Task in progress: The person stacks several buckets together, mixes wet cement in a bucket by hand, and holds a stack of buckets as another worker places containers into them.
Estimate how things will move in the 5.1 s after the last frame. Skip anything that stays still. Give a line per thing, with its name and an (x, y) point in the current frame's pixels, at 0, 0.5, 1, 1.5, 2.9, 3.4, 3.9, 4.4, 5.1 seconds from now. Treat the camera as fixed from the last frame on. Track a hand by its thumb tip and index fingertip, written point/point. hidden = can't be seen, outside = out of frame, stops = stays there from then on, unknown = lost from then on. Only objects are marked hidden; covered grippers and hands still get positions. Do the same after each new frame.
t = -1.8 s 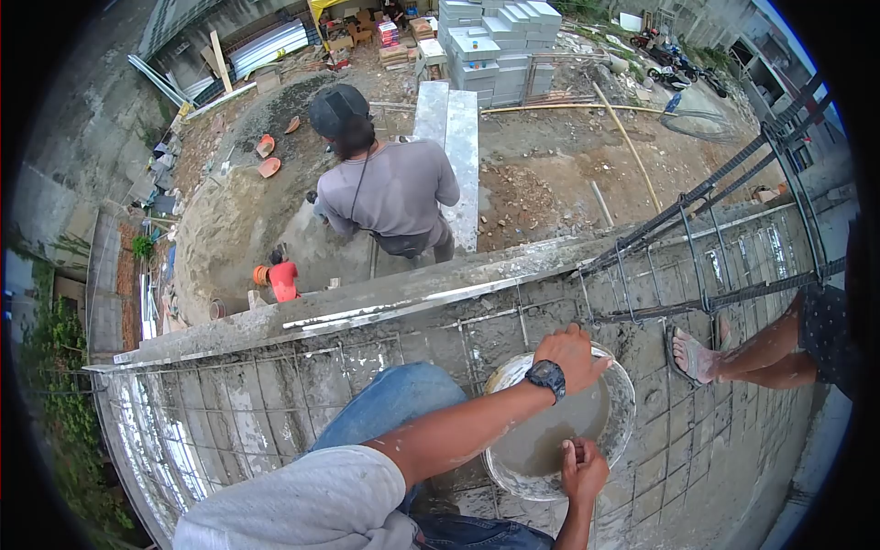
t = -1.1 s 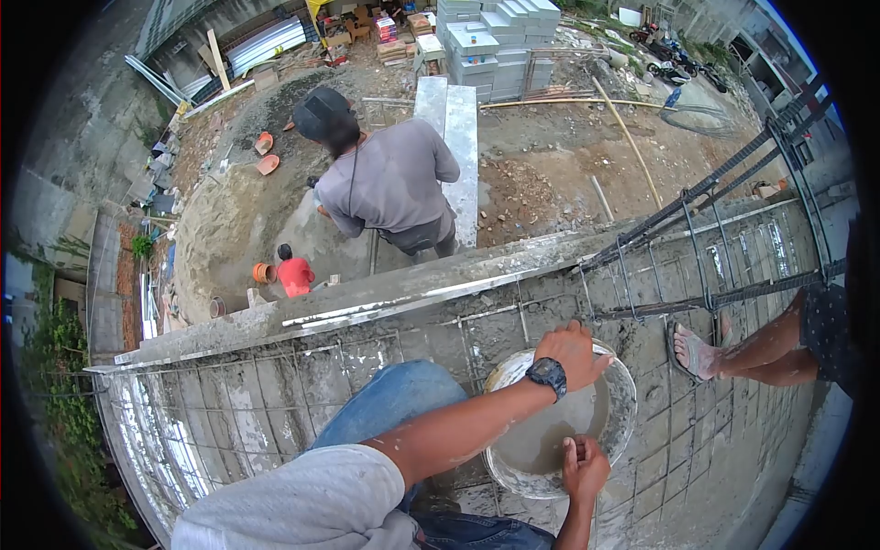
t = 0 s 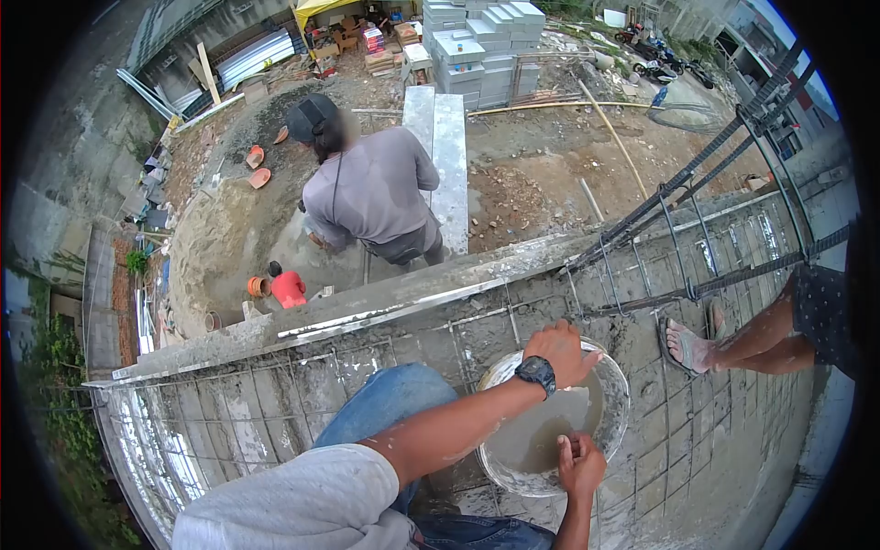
right hand: (563, 441)/(571, 439) (563, 439)/(571, 439) (564, 440)/(571, 440) (562, 441)/(572, 438) (560, 414)/(560, 419) (639, 435)/(626, 439) (495, 110)/(502, 99) (579, 425)/(569, 426) (553, 430)/(560, 427)

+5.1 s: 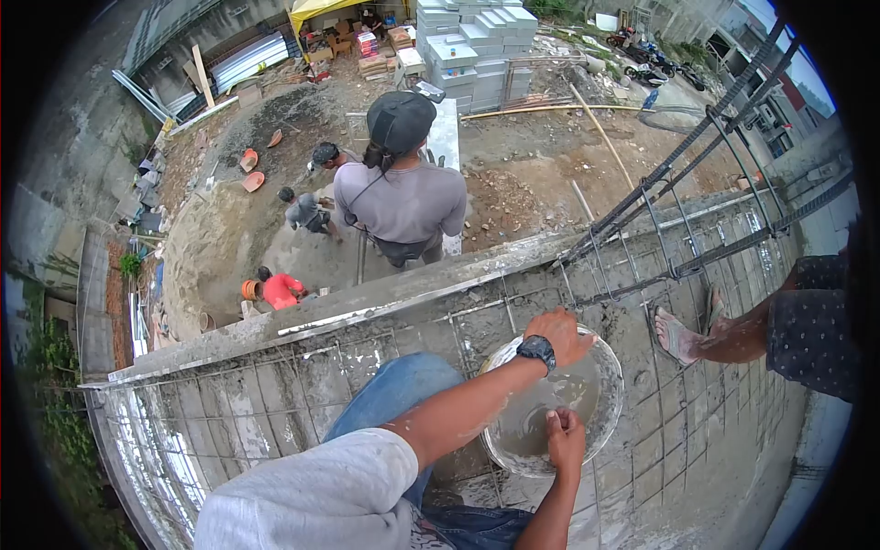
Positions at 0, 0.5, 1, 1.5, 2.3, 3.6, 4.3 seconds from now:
right hand: (552, 413)/(558, 411) (575, 402)/(566, 411) (618, 399)/(603, 401) (485, 75)/(475, 93) (561, 426)/(571, 416) (549, 436)/(562, 422) (547, 433)/(561, 424)

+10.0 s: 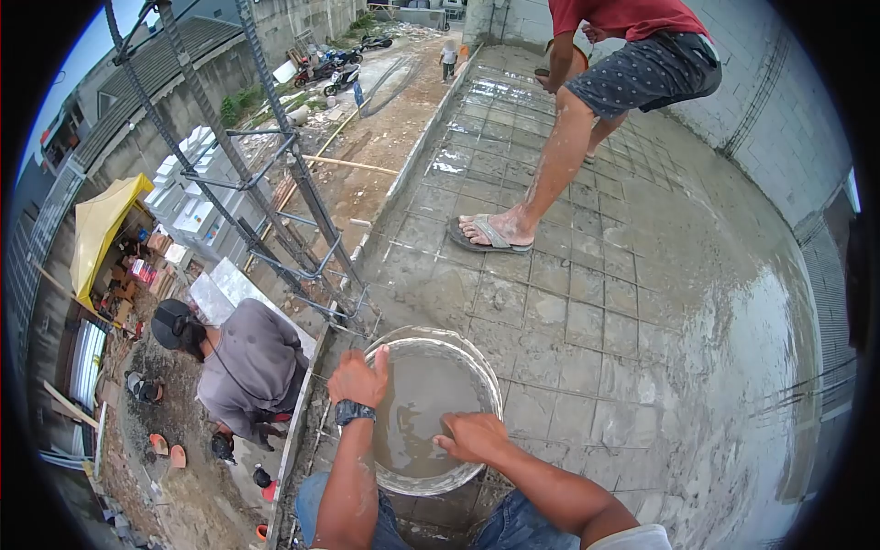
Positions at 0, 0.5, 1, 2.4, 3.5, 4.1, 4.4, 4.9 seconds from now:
orange bucket with yellow handle: (567, 60) (567, 60) (567, 60) (567, 60) (638, 367) (597, 321) (566, 302) (556, 299)
right hand: (439, 441)/(453, 428) (439, 440)/(452, 427) (439, 438)/(453, 427) (438, 439)/(450, 424) (671, 379)/(679, 379) (617, 310)/(629, 301) (548, 323)/(557, 316) (570, 340)/(579, 320)

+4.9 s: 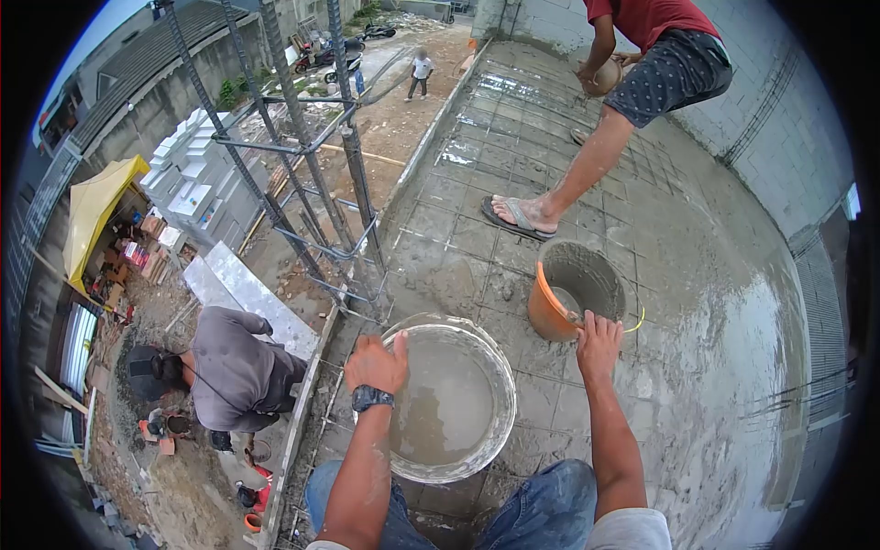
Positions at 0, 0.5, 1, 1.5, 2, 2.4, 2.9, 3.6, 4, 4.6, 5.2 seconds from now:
orange bucket with yellow handle: (575, 290) (576, 291) (581, 291) (584, 295) (685, 255) (559, 205) (505, 265) (500, 245) (498, 244) (496, 242) (480, 248)
tan cement-coated bucket: (601, 77) (601, 77) (601, 77) (601, 77) (601, 77) (601, 77) (601, 77) (480, 282) (477, 282) (475, 283) (468, 283)
right hand: (580, 332)/(589, 312) (575, 328)/(588, 310) (575, 328)/(589, 308) (591, 331)/(598, 323) (710, 308)/(723, 307) (605, 278)/(614, 273) (506, 317)/(527, 299) (501, 288)/(522, 259) (501, 301)/(521, 256) (500, 299)/(520, 250) (488, 290)/(511, 245)

